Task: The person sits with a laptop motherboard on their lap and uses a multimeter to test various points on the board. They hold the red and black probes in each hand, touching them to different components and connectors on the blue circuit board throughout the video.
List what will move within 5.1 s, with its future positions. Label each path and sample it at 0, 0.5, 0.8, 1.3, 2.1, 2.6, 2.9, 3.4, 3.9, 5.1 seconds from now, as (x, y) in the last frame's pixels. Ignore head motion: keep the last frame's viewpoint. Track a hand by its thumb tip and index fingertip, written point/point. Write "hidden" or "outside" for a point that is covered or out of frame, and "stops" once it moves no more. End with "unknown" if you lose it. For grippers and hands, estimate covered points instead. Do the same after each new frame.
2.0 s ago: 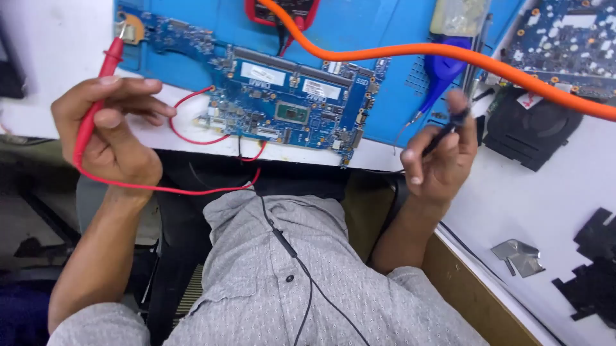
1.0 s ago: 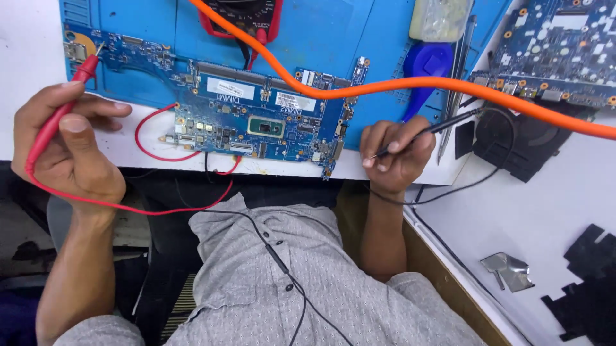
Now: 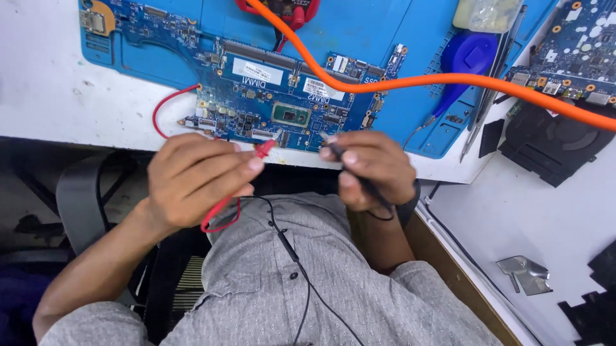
red multimeter probe: (238, 181) (235, 194) (233, 193) (223, 188) (132, 117) (140, 129) (142, 122) (140, 117) (146, 114) (93, 116)
black multimeter probe: (358, 176) (313, 186) (311, 192) (350, 182) (423, 124) (416, 122) (426, 130) (430, 127) (430, 133) (425, 136)
left hand: (255, 186)/(256, 163) (251, 201)/(264, 179) (249, 198)/(260, 180) (225, 203)/(241, 188) (156, 120)/(163, 111) (166, 125)/(173, 117) (170, 127)/(174, 117) (173, 124)/(173, 107) (176, 117)/(180, 105) (104, 132)/(114, 85)
right hand: (343, 172)/(346, 160) (298, 180)/(288, 170) (295, 187)/(286, 177) (351, 197)/(351, 171) (404, 129)/(420, 87) (395, 119)/(412, 87) (396, 139)/(433, 93) (398, 143)/(430, 96) (413, 152)/(430, 105) (439, 144)/(423, 113)

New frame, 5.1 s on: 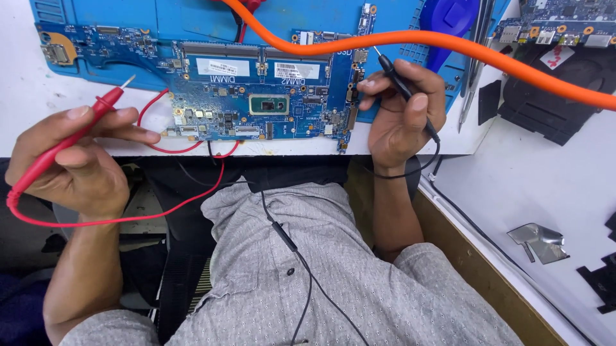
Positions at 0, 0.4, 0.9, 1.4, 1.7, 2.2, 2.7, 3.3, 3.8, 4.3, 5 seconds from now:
red multimeter probe: (65, 142) (66, 116) (85, 120) (52, 110) (56, 112) (8, 119) (11, 122) outside outside outside outside
black multimeter probe: (406, 94) (409, 93) (392, 89) (404, 90) (408, 88) (395, 96) (393, 103) (389, 98) (387, 99) (399, 96) (407, 99)
left hand: (75, 155)/(81, 110) (80, 124)/(82, 98) (96, 125)/(108, 110) (44, 139)/(100, 113) (19, 160)/(97, 107) (6, 168)/(79, 96) (81, 148)/(38, 76) (51, 143)/outside (81, 144)/outside (57, 158)/outside (13, 172)/outside
right hand: (422, 100)/(400, 70) (420, 98)/(393, 66) (376, 91)/(365, 77) (394, 91)/(380, 78) (397, 89)/(383, 79) (385, 93)/(375, 82) (383, 96)/(373, 83) (370, 94)/(374, 71) (364, 92)/(375, 62) (381, 111)/(391, 67) (393, 105)/(408, 61)

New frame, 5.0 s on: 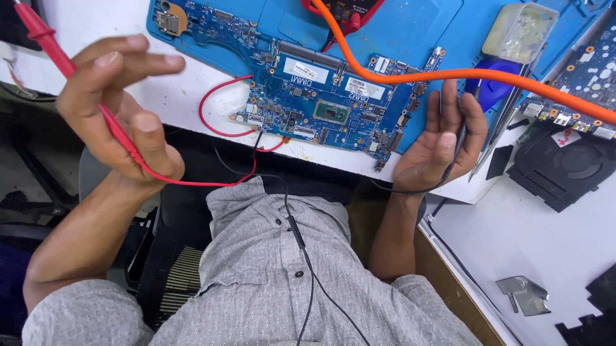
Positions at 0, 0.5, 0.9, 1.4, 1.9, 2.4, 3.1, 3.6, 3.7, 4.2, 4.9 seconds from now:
red multimeter probe: (82, 85) (131, 79) (134, 75) (142, 71) (143, 73) (137, 76) (144, 72) (146, 73) (146, 72) (144, 78) (169, 92)
black multimeter probe: (462, 133) (468, 127) (454, 132) (459, 137) (444, 130) (446, 130) (445, 130) (445, 130) (445, 131) (451, 134) (469, 142)
left hand: (143, 115)/(119, 57) (127, 94)/(143, 22) (134, 83)/(164, 55) (148, 74)/(171, 63) (149, 75)/(169, 68) (142, 73)/(165, 67) (150, 73)/(172, 69) (151, 71)/(178, 75) (150, 72)/(177, 75) (145, 79)/(171, 74) (198, 105)/(192, 82)
right hand: (450, 135)/(469, 101) (477, 141)/(488, 96) (448, 123)/(465, 98) (461, 131)/(457, 105) (439, 118)/(444, 107) (442, 115)/(443, 105) (441, 115)/(443, 104) (441, 114)/(442, 106) (441, 115)/(442, 106) (449, 120)/(450, 108) (480, 139)/(460, 115)

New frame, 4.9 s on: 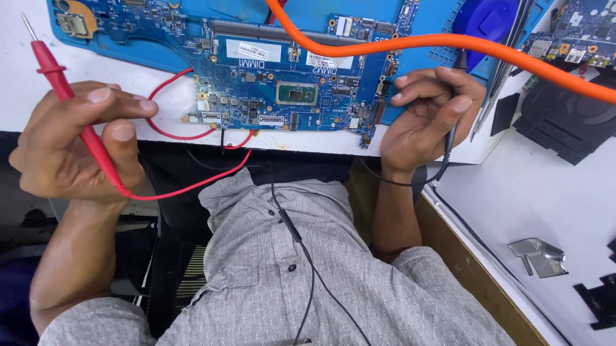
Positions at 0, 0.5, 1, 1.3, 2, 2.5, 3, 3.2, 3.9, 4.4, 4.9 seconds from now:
red multimeter probe: (76, 114) (64, 113) (67, 103) (67, 107) (121, 135) (122, 138) (95, 124) (96, 120) (94, 107) (94, 102) (71, 107)
black multimeter probe: (454, 108) (456, 108) (446, 111) (444, 112) (416, 134) (386, 155) (380, 144) (373, 137) (384, 127) (402, 123) (436, 117)
left hand: (118, 122)/(105, 96) (97, 99)/(56, 70) (129, 98)/(92, 73) (145, 104)/(94, 83) (166, 157)/(159, 116) (164, 145)/(140, 131) (132, 113)/(132, 103) (133, 110)/(127, 95) (130, 106)/(124, 93) (132, 104)/(125, 92) (94, 117)/(81, 67)
right hand: (465, 103)/(441, 75) (468, 106)/(444, 77) (456, 102)/(434, 74) (453, 106)/(431, 74) (424, 113)/(406, 85) (368, 131)/(379, 99) (349, 155)/(349, 124) (341, 146)/(337, 126) (350, 140)/(343, 122) (380, 136)/(364, 122) (434, 121)/(439, 85)

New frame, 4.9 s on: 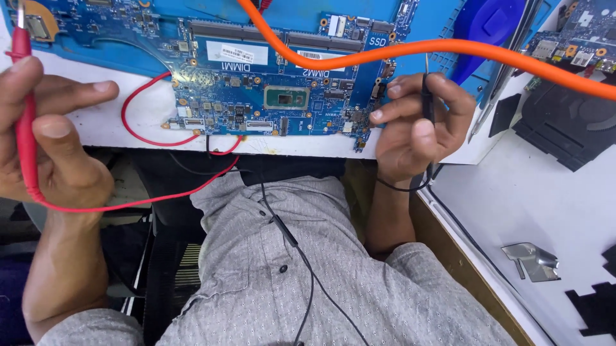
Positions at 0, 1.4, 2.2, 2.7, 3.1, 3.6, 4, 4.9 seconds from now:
red multimeter probe: (24, 111) outside outside (24, 55) (23, 56) stops
black multimeter probe: (427, 120) (435, 123) (446, 135) (442, 123) (438, 121) stops
left hand: (52, 121)/(33, 64) outside outside/(24, 73) (1, 99)/(37, 84) (2, 100)/(41, 85) (6, 104)/(42, 89) (6, 98)/(39, 74) (6, 98)/(40, 83)
right hand: (425, 125)/(431, 86) (451, 123)/(404, 103) (456, 127)/(444, 99) (438, 102)/(421, 90) (434, 95)/(418, 85) stops

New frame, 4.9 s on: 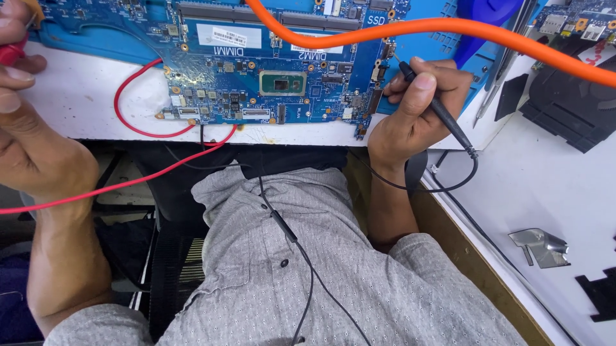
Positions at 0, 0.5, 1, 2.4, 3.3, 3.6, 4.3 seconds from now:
red multimeter probe: (9, 55) (13, 55) (10, 56) (8, 54) (5, 56) (3, 52) (192, 287)
black multimeter probe: (436, 106) (434, 104) (434, 105) (434, 104) (442, 111) (445, 112) (456, 175)
left hand: outside/(33, 81) (2, 98)/(34, 84) outside/(35, 76) (3, 95)/(34, 79) outside/(29, 73) outside/(24, 76) outside
right hand: (431, 81)/(415, 70) (427, 79)/(413, 70) (426, 80)/(411, 70) (427, 80)/(412, 69) (435, 85)/(420, 75) (437, 85)/(420, 76) (453, 153)/(432, 134)

